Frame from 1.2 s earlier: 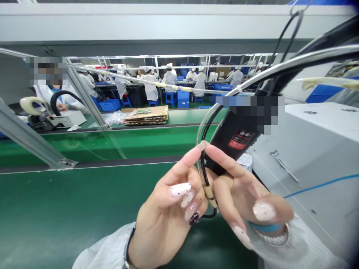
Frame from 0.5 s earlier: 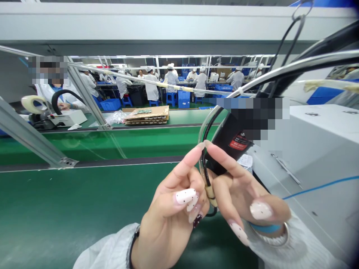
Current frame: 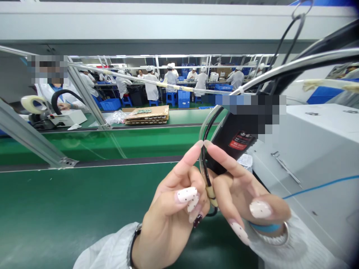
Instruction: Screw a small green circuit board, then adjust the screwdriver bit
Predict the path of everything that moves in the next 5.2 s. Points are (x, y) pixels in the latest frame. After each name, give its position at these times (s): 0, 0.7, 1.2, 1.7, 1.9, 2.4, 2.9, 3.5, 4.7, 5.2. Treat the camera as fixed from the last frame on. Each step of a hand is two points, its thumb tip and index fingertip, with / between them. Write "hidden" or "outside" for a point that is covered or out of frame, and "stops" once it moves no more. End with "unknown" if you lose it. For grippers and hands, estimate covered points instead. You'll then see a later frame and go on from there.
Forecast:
black electric screwdriver with red label: (240, 134) (240, 134) (239, 134) (240, 134) (240, 133) (240, 135) (239, 135) (236, 136) (232, 138) (231, 139)
left hand: (193, 188)/(205, 148) (193, 189)/(204, 146) (193, 187)/(203, 145) (194, 188)/(205, 147) (193, 189)/(204, 147) (184, 182)/(183, 201) (181, 184)/(175, 200) (183, 186)/(178, 203) (181, 180)/(176, 194) (182, 185)/(177, 202)
right hand: (252, 206)/(197, 145) (250, 203)/(196, 146) (251, 200)/(198, 145) (248, 202)/(195, 148) (247, 203)/(208, 152) (244, 205)/(218, 182) (271, 199)/(251, 198) (266, 197)/(253, 200) (244, 203)/(244, 199) (242, 206)/(243, 198)

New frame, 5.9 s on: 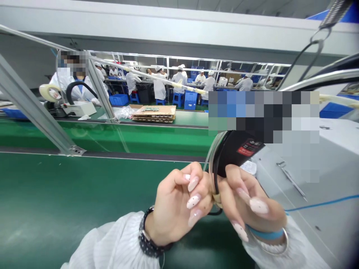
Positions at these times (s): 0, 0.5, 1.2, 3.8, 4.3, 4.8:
black electric screwdriver with red label: (245, 143) (254, 140) (271, 150) hidden hidden (259, 144)
left hand: (194, 178)/(190, 189) (191, 182)/(188, 192) (178, 177)/(174, 186) (175, 178)/(179, 172) (175, 176)/(178, 171) (201, 178)/(204, 188)
right hand: (250, 204)/(248, 201) (250, 195)/(254, 198) (265, 172)/(237, 142) unknown

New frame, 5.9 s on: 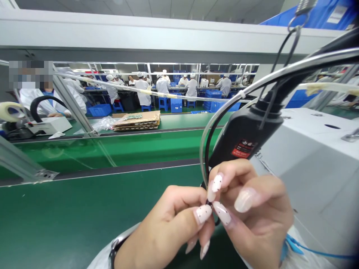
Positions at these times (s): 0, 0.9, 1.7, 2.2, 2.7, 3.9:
left hand: (217, 209)/(213, 238) (218, 207)/(214, 236) (216, 202)/(217, 229) (212, 200)/(215, 230) (211, 197)/(212, 234) (213, 200)/(207, 241)
right hand: (217, 203)/(241, 217) (220, 204)/(246, 215) (218, 207)/(244, 206) (220, 201)/(242, 194) (220, 201)/(244, 203) (221, 206)/(247, 195)

